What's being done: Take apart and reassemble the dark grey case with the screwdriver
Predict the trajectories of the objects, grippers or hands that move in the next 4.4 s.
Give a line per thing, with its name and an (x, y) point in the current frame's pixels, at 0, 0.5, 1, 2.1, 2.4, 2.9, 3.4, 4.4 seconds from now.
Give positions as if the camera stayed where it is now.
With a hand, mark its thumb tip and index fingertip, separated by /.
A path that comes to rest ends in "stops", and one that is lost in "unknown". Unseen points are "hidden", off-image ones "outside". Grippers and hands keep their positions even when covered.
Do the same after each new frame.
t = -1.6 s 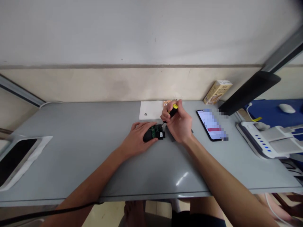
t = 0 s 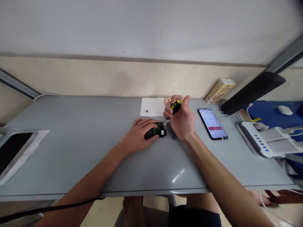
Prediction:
right hand: (187, 93)/(176, 105) (178, 87)/(170, 100) (180, 91)/(175, 99) (180, 90)/(175, 99) (182, 90)/(176, 100) (183, 90)/(174, 100) (183, 90)/(173, 99) (182, 90)/(172, 98)

